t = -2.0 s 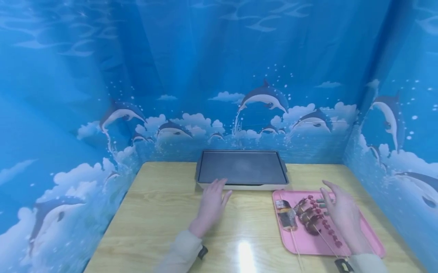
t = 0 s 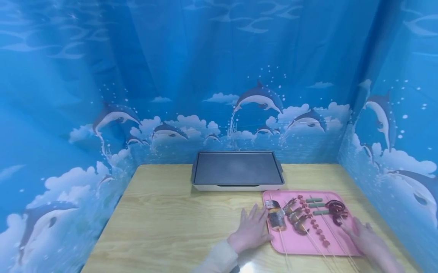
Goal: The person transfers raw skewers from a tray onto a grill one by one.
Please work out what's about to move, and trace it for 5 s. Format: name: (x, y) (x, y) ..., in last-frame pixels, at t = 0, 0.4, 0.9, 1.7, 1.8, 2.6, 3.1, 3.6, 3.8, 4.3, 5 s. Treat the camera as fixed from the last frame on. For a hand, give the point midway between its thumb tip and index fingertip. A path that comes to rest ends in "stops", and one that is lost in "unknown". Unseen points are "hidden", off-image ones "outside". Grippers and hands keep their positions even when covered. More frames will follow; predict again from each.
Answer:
pink tray: (313, 222) (308, 223) (301, 222) (288, 222) (287, 222) (272, 223) (260, 222) (249, 222) (244, 222) stops
right hand: (350, 221) (345, 222) (337, 221) (323, 221) (323, 222) (309, 222) (297, 222) (285, 222) (281, 223) stops

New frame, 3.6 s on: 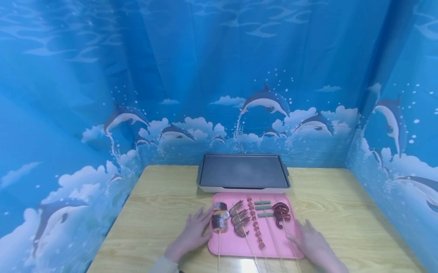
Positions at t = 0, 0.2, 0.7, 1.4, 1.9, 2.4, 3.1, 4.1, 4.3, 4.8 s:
fish chunk skewer: (220, 218) (220, 218) (220, 218) (220, 218) (216, 219) (215, 218) (215, 187) (213, 172) stops
left hand: (212, 222) (208, 221) (207, 221) (210, 231) (215, 243) (213, 243) (214, 208) (212, 187) (211, 188) (216, 192)

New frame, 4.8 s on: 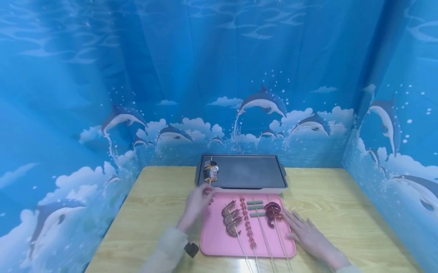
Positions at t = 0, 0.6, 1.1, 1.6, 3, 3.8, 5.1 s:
shrimp skewer: (232, 219) (232, 219) (232, 219) (232, 218) (229, 180) (227, 169) (226, 170)
left hand: (213, 192) (238, 240) (244, 240) (243, 237) (232, 204) (229, 185) (195, 190)

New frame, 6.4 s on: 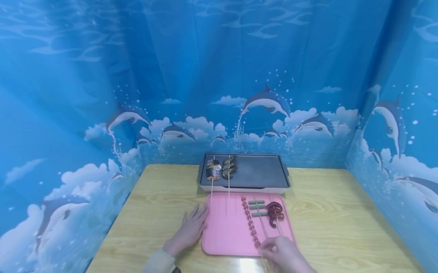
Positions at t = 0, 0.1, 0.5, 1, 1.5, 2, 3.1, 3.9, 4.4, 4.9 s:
red meat skewer: (250, 222) (250, 222) (251, 223) (253, 224) (255, 212) (253, 176) (246, 169) stops
right hand: (260, 253) (259, 255) (260, 251) (264, 253) (267, 243) (257, 202) (249, 188) (266, 221) (264, 241) (268, 237)

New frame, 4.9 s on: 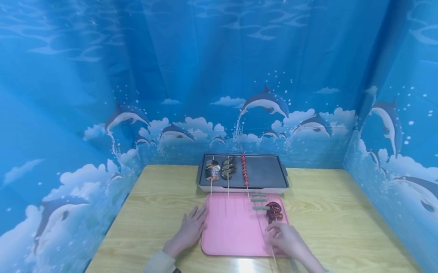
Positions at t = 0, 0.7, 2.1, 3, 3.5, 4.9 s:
green vegetable skewer: (259, 201) (263, 192) (254, 164) stops
octopus tentacle skewer: (274, 213) (274, 213) (274, 213) (274, 213) (274, 213) (278, 171)
right hand: (268, 237) (272, 228) (257, 185) (285, 213) (280, 241) (281, 194)

